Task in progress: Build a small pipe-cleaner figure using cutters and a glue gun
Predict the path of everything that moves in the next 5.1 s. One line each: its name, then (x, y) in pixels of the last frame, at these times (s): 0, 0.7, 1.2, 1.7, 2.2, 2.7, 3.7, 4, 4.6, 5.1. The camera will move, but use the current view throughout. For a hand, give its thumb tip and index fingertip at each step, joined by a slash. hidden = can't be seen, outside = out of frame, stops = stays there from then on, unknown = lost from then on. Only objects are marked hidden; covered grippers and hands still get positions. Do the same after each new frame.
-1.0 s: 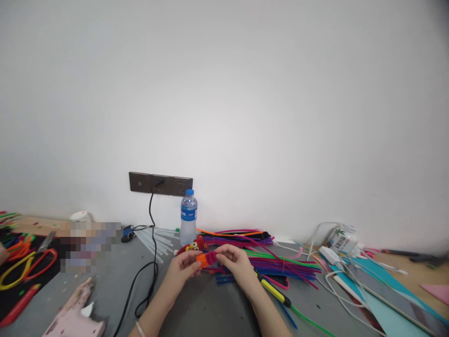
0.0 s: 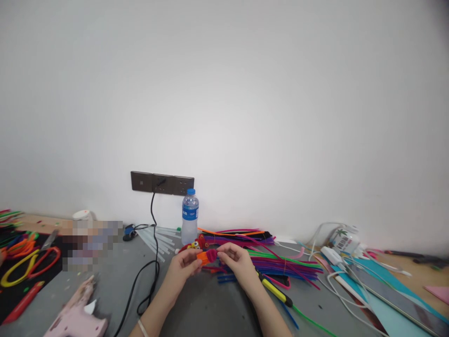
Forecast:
left hand: (203, 259)/(203, 253) (203, 260)/(202, 254) (203, 260)/(201, 253) (203, 261)/(199, 254) (201, 259)/(197, 253) (198, 257)/(195, 250) (191, 259)/(195, 257) stops

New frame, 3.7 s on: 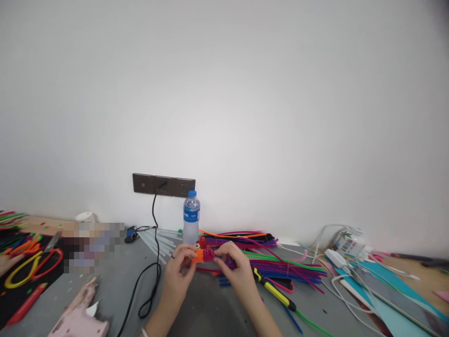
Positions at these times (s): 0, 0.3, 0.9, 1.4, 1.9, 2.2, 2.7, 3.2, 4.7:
orange and magenta pipe-cleaner figure: (203, 255) (204, 255) (203, 255) (203, 257) (206, 261) (206, 260) (207, 260) (206, 259) (193, 247)
left hand: (192, 261)/(196, 260) (192, 261)/(196, 260) (192, 260)/(196, 261) (192, 260)/(197, 263) (194, 263)/(202, 268) (194, 262)/(202, 267) (192, 262)/(202, 266) (193, 262)/(202, 267) (194, 253)/(190, 246)
right hand: (216, 257)/(216, 258) (216, 255)/(215, 258) (215, 255)/(215, 258) (224, 250)/(223, 252) (214, 259)/(211, 260) (214, 258)/(212, 261) (223, 250)/(222, 256) (216, 258)/(213, 261) (228, 247)/(243, 265)

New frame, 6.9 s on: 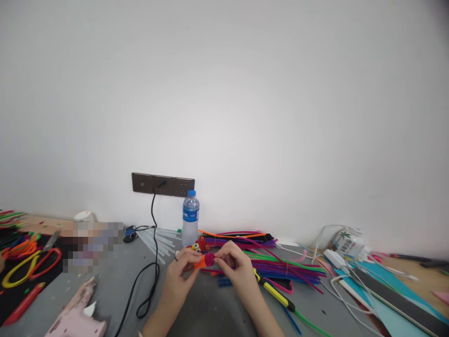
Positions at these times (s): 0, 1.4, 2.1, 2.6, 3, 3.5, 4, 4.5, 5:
orange and magenta pipe-cleaner figure: (205, 260) (203, 260) (200, 251) (199, 262) (200, 251) (202, 259) stops
left hand: (198, 265)/(202, 265) (194, 264)/(201, 265) (201, 258)/(196, 252) (205, 263)/(200, 256) (199, 255)/(198, 257) (202, 265)/(196, 262) (192, 262)/(191, 264) (192, 264)/(192, 266) (192, 264)/(192, 267)
right hand: (216, 257)/(216, 260) (215, 256)/(215, 261) (231, 246)/(223, 248) (227, 247)/(223, 247) (222, 249)/(220, 250) (215, 256)/(214, 252) (213, 260)/(212, 255) (213, 259)/(213, 262) (211, 259)/(211, 263)

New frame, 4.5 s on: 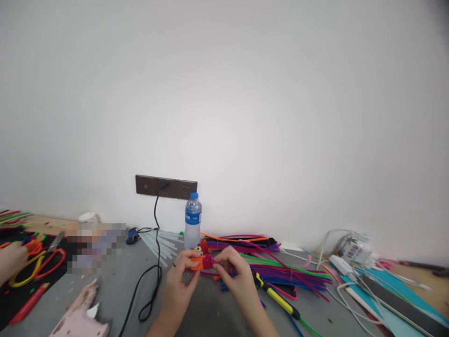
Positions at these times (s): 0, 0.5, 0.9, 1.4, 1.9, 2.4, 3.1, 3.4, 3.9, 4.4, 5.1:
orange and magenta pipe-cleaner figure: (202, 262) (202, 263) (202, 263) (202, 262) (190, 249) (192, 253) (196, 254) (201, 261) (218, 309) stops
magenta pipe cleaner: (214, 276) (214, 276) (214, 276) (214, 276) (214, 276) (214, 276) (220, 270) (241, 246) (241, 250) (229, 262) (226, 256)
left hand: (195, 268)/(195, 270) (194, 268)/(195, 271) (194, 267)/(196, 273) (195, 267)/(196, 273) (190, 250)/(186, 246) (195, 255)/(187, 263) (197, 257)/(188, 264) (204, 264)/(193, 269) (215, 315)/(207, 304) (213, 287)/(213, 285) (202, 261)/(199, 264)
right hand: (216, 263)/(215, 266) (214, 263)/(214, 267) (213, 263)/(214, 267) (213, 263)/(215, 268) (262, 253)/(261, 256) (234, 264)/(231, 265) (222, 268)/(216, 270) (239, 247)/(235, 250) (235, 249)/(230, 246) (227, 257)/(222, 265) (232, 250)/(227, 249)

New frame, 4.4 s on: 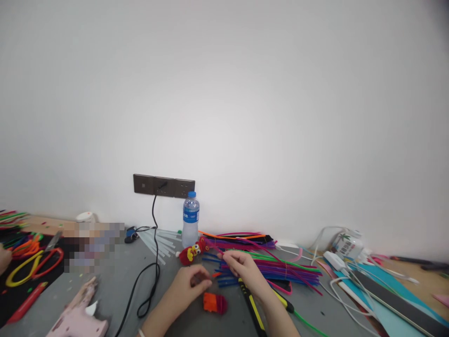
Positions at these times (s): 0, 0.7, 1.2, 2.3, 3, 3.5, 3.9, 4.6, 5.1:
magenta pipe cleaner: (223, 256) (220, 250) (222, 256) (225, 254) (227, 250) (226, 255) (215, 270) (225, 256) (224, 260)
left hand: (210, 283)/(211, 281) (199, 258)/(197, 261) (211, 278)/(204, 281) (206, 265)/(204, 274) (202, 260)/(204, 261) (204, 262)/(201, 272) (221, 306)/(218, 313) (212, 269)/(207, 279) (220, 285)/(215, 297)
right hand: (223, 254)/(219, 261) (229, 246)/(224, 246) (221, 246)/(214, 257) (226, 247)/(216, 257) (231, 245)/(221, 251) (223, 249)/(216, 261) (209, 265)/(214, 288) (222, 250)/(214, 263) (220, 254)/(217, 272)

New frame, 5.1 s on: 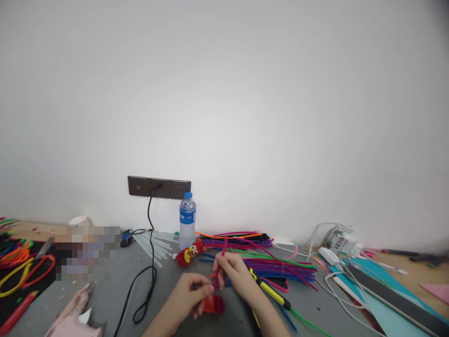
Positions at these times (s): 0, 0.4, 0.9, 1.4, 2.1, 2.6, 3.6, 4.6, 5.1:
magenta pipe cleaner: (220, 261) (220, 263) (214, 264) (217, 254) (212, 270) (219, 276) (220, 288) (228, 294) (219, 303)
left hand: (217, 286)/(213, 298) (201, 263)/(200, 272) (214, 290)/(210, 297) (197, 259)/(199, 259) (206, 289)/(208, 296) (199, 264)/(202, 270) (206, 295)/(199, 302) (210, 282)/(205, 293) (208, 279)/(204, 288)
right hand: (217, 254)/(215, 273) (211, 262)/(209, 266) (212, 257)/(209, 269) (220, 250)/(216, 254) (208, 260)/(207, 273) (212, 260)/(222, 286) (209, 286)/(215, 295) (213, 284)/(225, 301) (208, 289)/(211, 307)

